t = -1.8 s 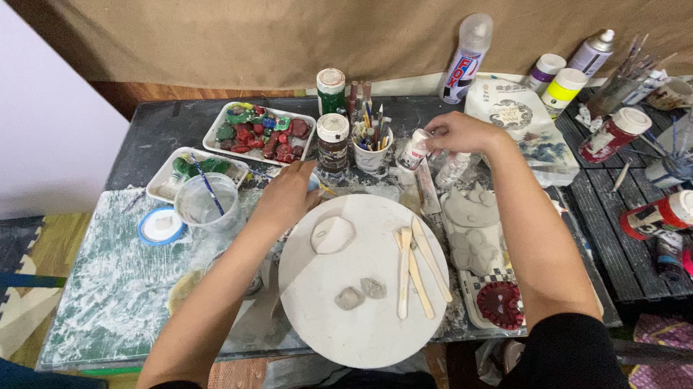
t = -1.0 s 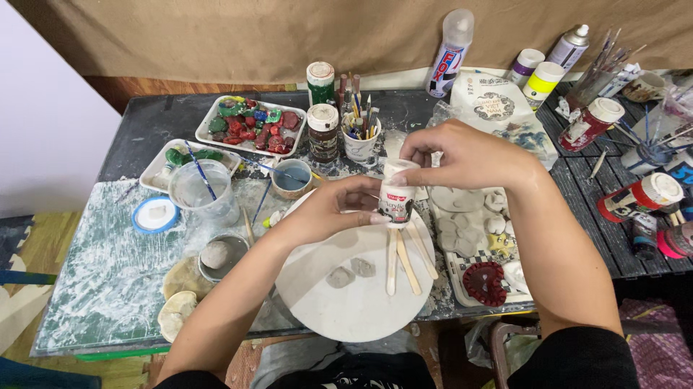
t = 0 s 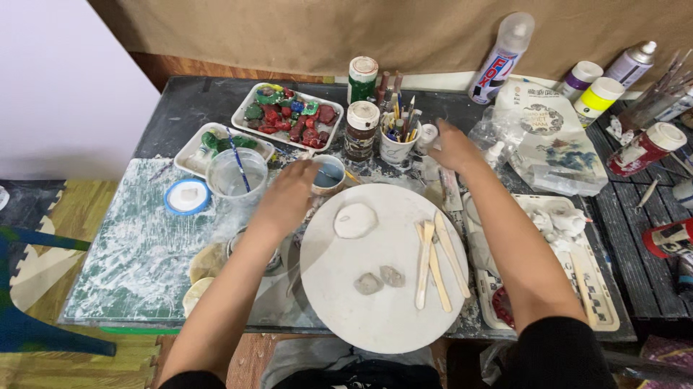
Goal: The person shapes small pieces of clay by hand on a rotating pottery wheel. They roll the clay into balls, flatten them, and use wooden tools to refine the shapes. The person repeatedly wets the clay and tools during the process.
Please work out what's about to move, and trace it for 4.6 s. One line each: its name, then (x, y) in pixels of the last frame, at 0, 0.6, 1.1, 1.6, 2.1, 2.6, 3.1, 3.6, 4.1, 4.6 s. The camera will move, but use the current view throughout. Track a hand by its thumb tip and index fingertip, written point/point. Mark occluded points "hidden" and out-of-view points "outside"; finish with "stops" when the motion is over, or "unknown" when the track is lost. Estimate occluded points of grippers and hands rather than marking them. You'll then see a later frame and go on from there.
round white pottery wheel: (383, 267) (383, 267) (383, 267) (383, 267) (383, 267) (383, 267) (380, 268) (379, 235) (411, 183) (383, 263)
yellow paintbrush: (353, 177) (386, 163) (419, 148) (484, 178) hidden hidden hidden hidden hidden hidden
crumpled white tissue: hidden hidden hidden hidden hidden hidden hidden hidden (319, 94) (316, 195)
small gray clay lump: (368, 284) (368, 284) (368, 284) (368, 284) (368, 284) (368, 284) (368, 284) (372, 262) (397, 216) (374, 286)
small gray clay lump: (392, 277) (392, 277) (392, 277) (392, 277) (392, 277) (392, 277) (392, 277) (395, 251) (431, 200) (397, 273)
left hand: (310, 200)/(316, 165) (329, 177)/(338, 147) (339, 182)/(340, 144) (341, 232)/(339, 200) (345, 243)/(342, 214) (349, 256)/(342, 222) (310, 264)/(288, 239) (306, 235)/(298, 211) (304, 183)/(297, 145) (308, 266)/(299, 240)
right hand: (426, 149)/(438, 116) (358, 177)/(355, 174) (426, 141)/(420, 138) (503, 167)/(493, 160) (478, 212)/(479, 208) (493, 249)/(494, 243) (489, 278)/(488, 262) (474, 246)/(469, 233) (550, 195)/(540, 183) (470, 265)/(463, 253)

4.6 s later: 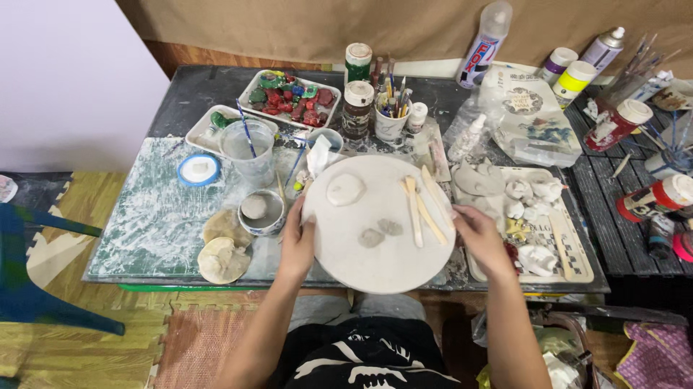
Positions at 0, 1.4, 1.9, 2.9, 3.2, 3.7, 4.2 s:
round white pottery wheel: (378, 224) (375, 224) (406, 229) (386, 227) (385, 225) (382, 224) (366, 223)
crumpled white tissue: (318, 156) (324, 157) (333, 177) hidden hidden hidden (324, 111)
small gray clay lump: (370, 238) (371, 241) (400, 245) (382, 243) (381, 241) (380, 240) (363, 239)
small gray clay lump: (390, 227) (388, 229) (417, 233) (398, 230) (397, 228) (396, 227) (380, 226)
left hand: (312, 217)/(304, 197) (317, 167)/(315, 167) (313, 177)/(314, 167) (305, 178)/(303, 179) (297, 162)/(299, 163) (299, 145)/(300, 139) (305, 141)/(303, 126)
right hand: (453, 215)/(447, 207) (424, 224)/(432, 201) (454, 232)/(461, 209) (434, 224)/(439, 204) (435, 222)/(439, 203) (434, 219)/(437, 199) (429, 214)/(431, 196)

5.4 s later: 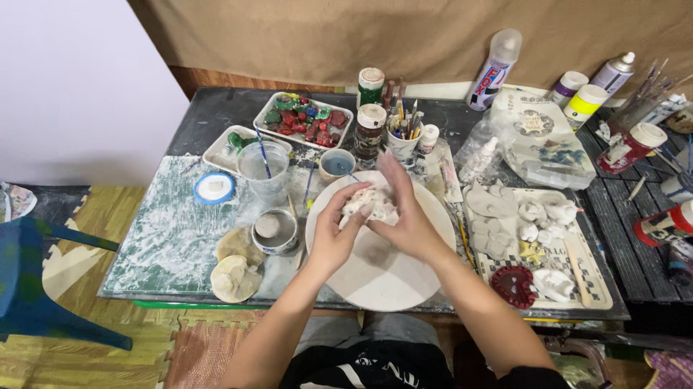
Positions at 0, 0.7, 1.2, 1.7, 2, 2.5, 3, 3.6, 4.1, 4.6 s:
crumpled white tissue: (368, 205) (442, 156) (422, 166) (437, 154) stops
white tray with green pieces: (240, 148) (240, 148) (240, 148) (244, 145) (242, 143) (248, 149) (268, 147) (278, 149) stops
small cup of blue water: (337, 166) (337, 166) (337, 166) (337, 166) (337, 166) (337, 166) (337, 166) (328, 165) (326, 151) (330, 148)
left hand: (364, 216)/(366, 190) (414, 225)/(405, 172) (209, 149)/(209, 133) (230, 153)/(207, 131) (225, 147)/(205, 128) (212, 143)/(201, 135) (232, 139)/(227, 130) (222, 130)/(220, 119) (237, 161)/(222, 139) (270, 177)/(231, 129)
right hand: (372, 225)/(388, 158) (445, 163)/(441, 159) (423, 153)/(420, 136) (304, 141)/(305, 143) (306, 140)/(308, 143) (292, 150)/(298, 147) (302, 153)/(308, 147) (327, 175)/(326, 145) (321, 162)/(332, 140) (304, 177)/(298, 176)

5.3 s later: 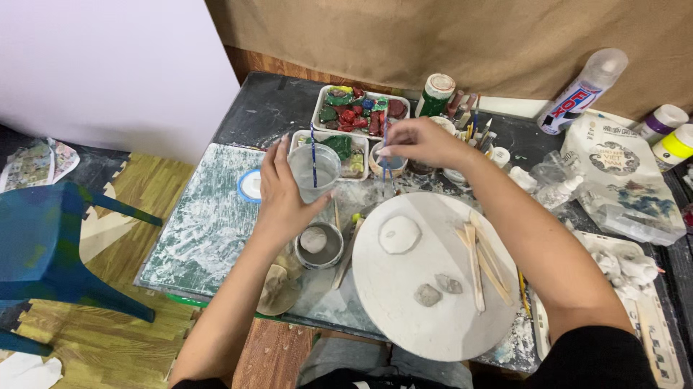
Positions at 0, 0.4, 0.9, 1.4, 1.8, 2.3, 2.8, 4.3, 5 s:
thin blue paintbrush: (384, 151) (407, 160) (423, 166) (424, 167) (427, 171) (512, 167) (545, 247) (514, 159) (514, 159)
left hand: (330, 194)/(283, 137) (354, 202)/(356, 184) (387, 221)/(397, 208) (390, 224)/(400, 213) (393, 215)/(394, 208) (364, 208)/(365, 202) (339, 212)/(339, 205) (364, 270)/(350, 262) (335, 298)/(321, 294)
right hand: (387, 155)/(389, 151) (417, 156)/(410, 149) (434, 160)/(429, 149) (436, 160)/(432, 147) (438, 170)/(439, 156) (522, 172)/(525, 164) (545, 250)/(547, 245) (534, 247)/(536, 230) (566, 315)/(559, 293)

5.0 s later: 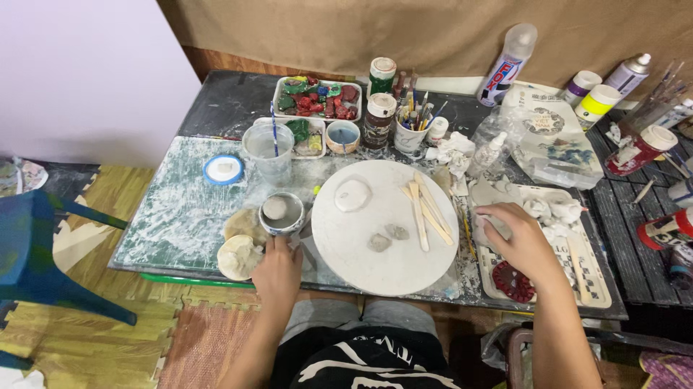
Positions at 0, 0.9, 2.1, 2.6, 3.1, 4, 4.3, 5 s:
small gray clay lump: (379, 242) (379, 242) (379, 242) (372, 242) (368, 236) (357, 224) (357, 224) (361, 231)
wooden sculpting tool: hidden (306, 217) (463, 238) stops
left hand: (300, 246)/(287, 245) (295, 256)/(289, 254) (366, 196)/(361, 179) (379, 191)/(368, 166) (301, 210)/(281, 185) (286, 205)/(271, 187) (289, 203)/(270, 187) (280, 218)/(271, 194)
right hand: (486, 228)/(480, 211) (307, 262)/(293, 245) (412, 251)/(416, 221) (367, 249)/(374, 230) (368, 246)/(370, 226) (379, 212)/(382, 181) (379, 252)/(381, 219) (372, 241)/(366, 217)

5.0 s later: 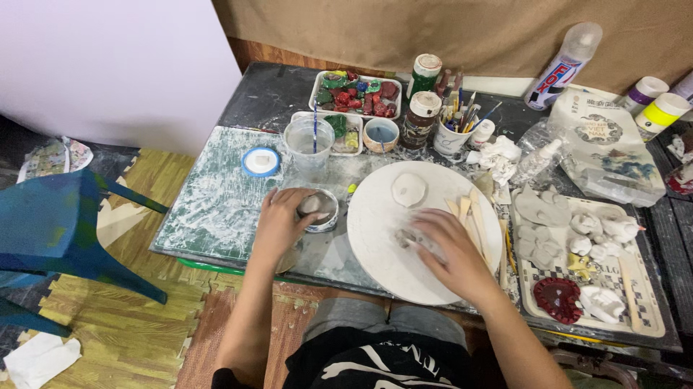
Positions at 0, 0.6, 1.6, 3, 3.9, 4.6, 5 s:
gray clay ball: (310, 204) (304, 200) (285, 191) (317, 208) stops
left hand: (319, 216)/(311, 192) (305, 212)/(302, 188) (291, 201)/(283, 175) (405, 251)/(406, 208) (407, 247)/(409, 209) (410, 248)/(410, 215) (409, 252)/(407, 208)
right hand: (414, 249)/(410, 223) (337, 209)/(333, 203) (331, 206)/(336, 195) (423, 252)/(428, 219) (417, 258)/(415, 215) (424, 260)/(412, 225) (426, 262)/(418, 224)

